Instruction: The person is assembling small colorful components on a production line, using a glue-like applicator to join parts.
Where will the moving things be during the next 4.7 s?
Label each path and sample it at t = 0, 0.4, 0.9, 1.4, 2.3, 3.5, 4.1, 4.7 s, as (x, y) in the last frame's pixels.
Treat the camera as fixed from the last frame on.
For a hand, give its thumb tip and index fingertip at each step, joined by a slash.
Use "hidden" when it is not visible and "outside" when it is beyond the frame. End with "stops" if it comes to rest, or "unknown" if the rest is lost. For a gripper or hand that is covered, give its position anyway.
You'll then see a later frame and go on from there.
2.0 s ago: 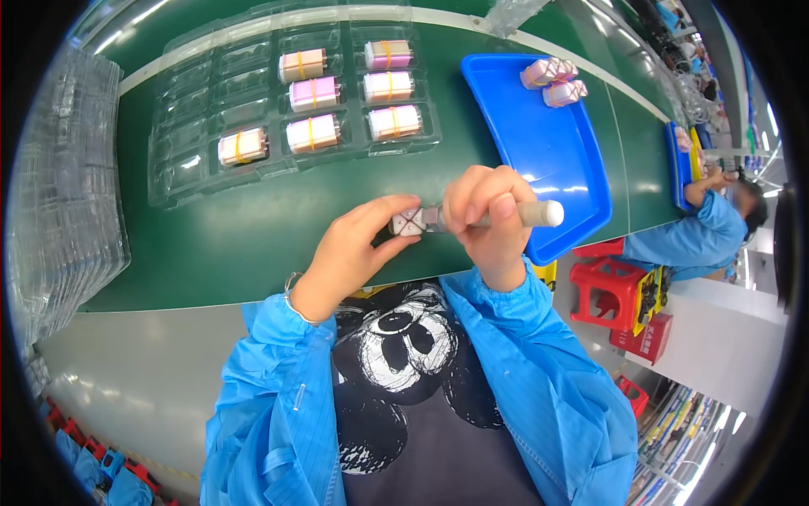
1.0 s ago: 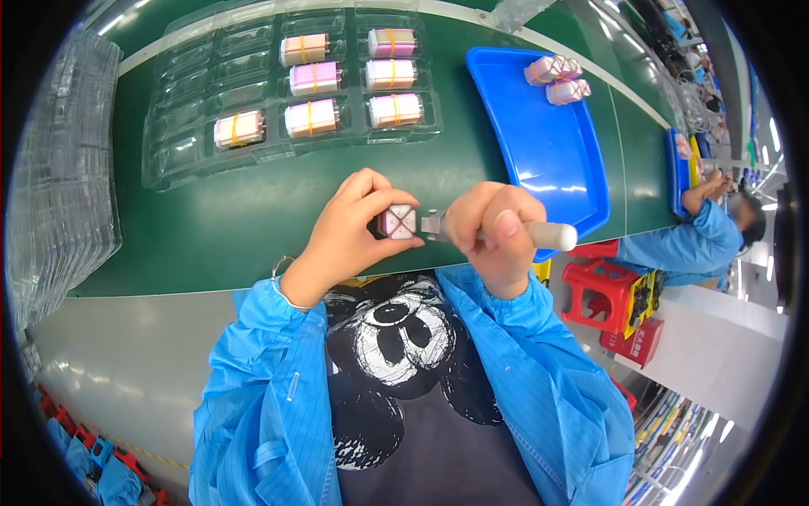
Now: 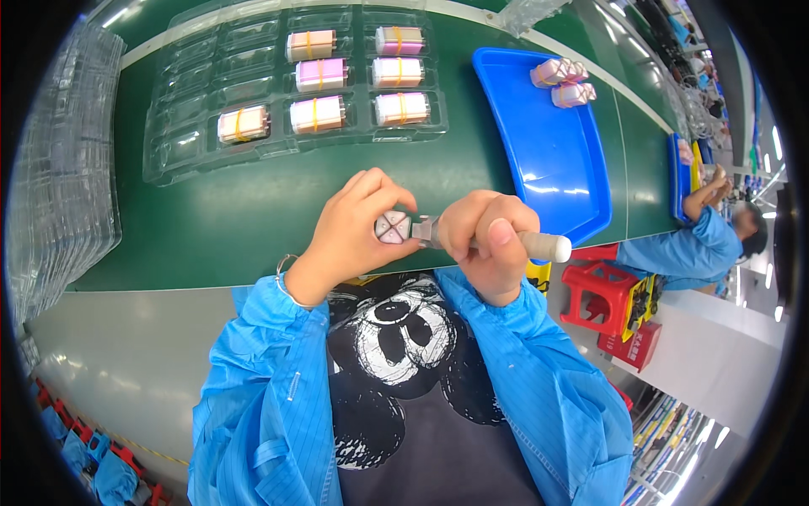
beige-handled tool with metal tip: (496, 240) (483, 244) (498, 243) (479, 245) (511, 197) (478, 200) (490, 199) (490, 211)
rubber-banded bundle of pink and white tubes: (393, 228) (392, 229) (389, 230) (386, 230) (366, 237) (416, 215) (417, 206) (410, 193)
left hand: (408, 238)/(408, 207) (410, 239)/(407, 216) (403, 253)/(417, 196) (403, 244)/(397, 216) (366, 208)/(389, 180) (381, 210)/(400, 205) (397, 237)/(379, 180) (376, 214)/(363, 164)
right hand: (489, 225)/(477, 250) (461, 227)/(455, 252) (490, 228)/(478, 254) (458, 230)/(449, 255) (488, 173)/(475, 194) (436, 189)/(420, 174) (448, 193)/(434, 163) (438, 217)/(435, 176)

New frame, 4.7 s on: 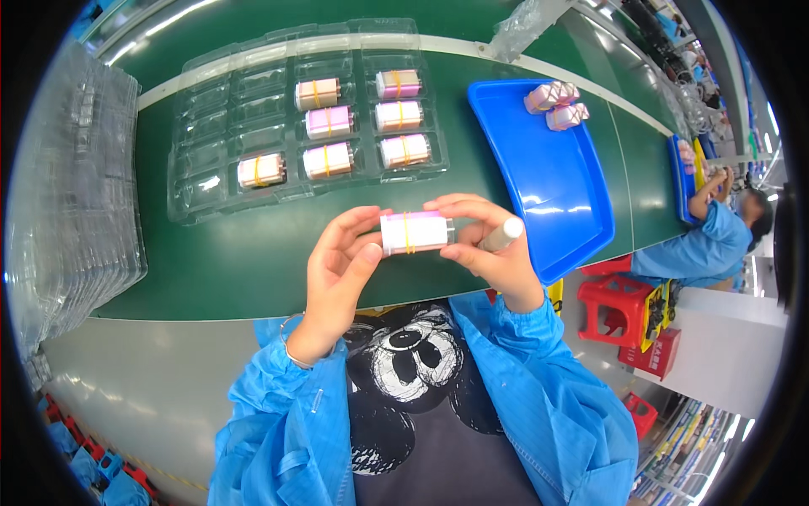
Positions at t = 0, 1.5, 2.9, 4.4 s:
beige-handled tool with metal tip: (489, 242) (537, 205) (469, 232) (501, 256)
rubber-banded bundle of pink and white tubes: (415, 231) (384, 57) (390, 68) (390, 68)
rubber-banded bundle of pink and white tubes: (562, 119) (525, 195) (422, 242) (420, 248)
left hand: (386, 251)/(373, 205) (370, 62)/(369, 33) (419, 259)/(422, 221) (429, 267)/(428, 231)
right hand: (442, 250)/(437, 213) (514, 205)/(524, 166) (451, 238)/(446, 210) (491, 235)/(473, 263)

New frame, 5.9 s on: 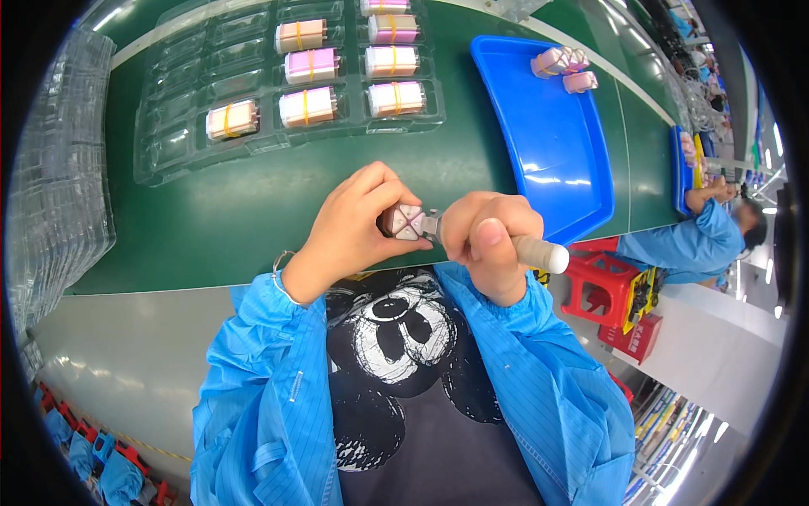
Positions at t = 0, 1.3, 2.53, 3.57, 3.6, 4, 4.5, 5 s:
beige-handled tool with metal tip: (498, 243) (503, 228) (471, 238) (490, 262) (490, 266) (484, 273) (493, 262) (505, 243)
rubber-banded bundle of pink and white tubes: (403, 221) (377, 234) (378, 228) (396, 259) stops
left hand: (420, 241)/(411, 206) (339, 227)/(365, 170) (369, 239)/(346, 178) (417, 291)/(372, 204) (417, 290)/(373, 205) (414, 284)/(374, 211) (417, 281)/(379, 219) (414, 279)/(380, 217)
right hand: (470, 223)/(471, 252) (459, 215)/(453, 198) (422, 240)/(414, 212) (433, 267)/(429, 243) (431, 269)/(427, 244) (423, 276)/(412, 254) (444, 264)/(437, 231) (477, 229)/(473, 207)

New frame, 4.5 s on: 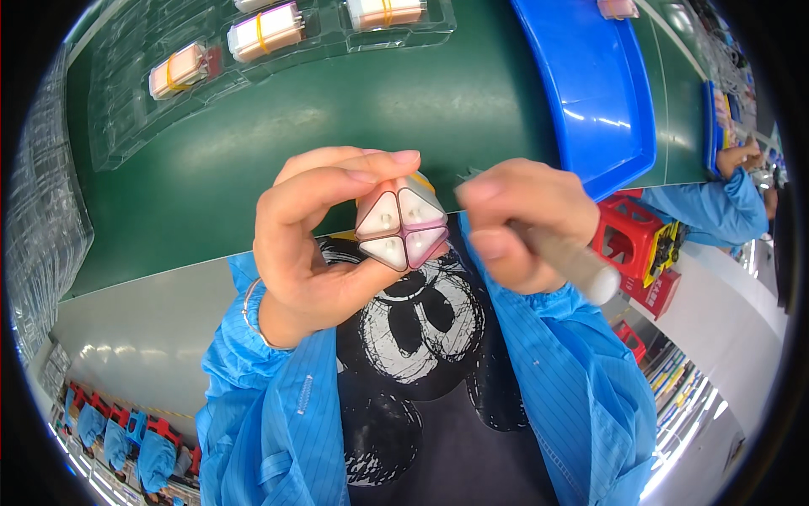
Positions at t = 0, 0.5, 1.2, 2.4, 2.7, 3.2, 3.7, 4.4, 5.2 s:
beige-handled tool with metal tip: (544, 238) (559, 206) (556, 191) (517, 227) (542, 238) (515, 243) (555, 130) (421, 110) (449, 115)
rubber-banded bundle of pink and white tubes: (401, 225) (400, 217) (381, 159) (390, 175) (386, 187) (390, 192) (322, 182) (340, 186) (377, 174)
left hand: (430, 250)/(364, 171) (426, 245)/(367, 166) (415, 182)/(370, 115) (407, 201)/(402, 142) (404, 204)/(404, 154) (405, 201)/(404, 164) (246, 145)/(360, 113) (215, 131)/(363, 111) (280, 113)/(375, 107)
right hand: (469, 236)/(458, 186) (517, 182)/(512, 148) (524, 160)/(511, 131) (483, 197)/(438, 186) (565, 231)/(511, 199) (477, 209)/(446, 203) (516, 91)/(482, 75) (347, 116)/(332, 136) (374, 127)/(350, 131)

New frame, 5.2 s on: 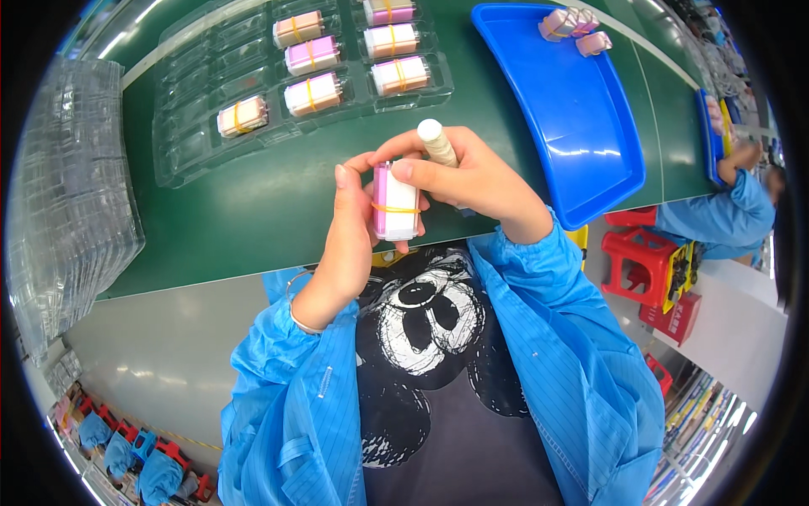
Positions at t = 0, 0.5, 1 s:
beige-handled tool with metal tip: (444, 157) (521, 156) (524, 193)
rubber-banded bundle of pink and white tubes: (396, 202) (415, 192) (429, 191)
left hand: (329, 157)/(394, 155) (426, 209)/(415, 158) (433, 209)/(436, 170)
right hand: (393, 167)/(376, 171) (508, 120)/(470, 105) (534, 200)/(473, 171)

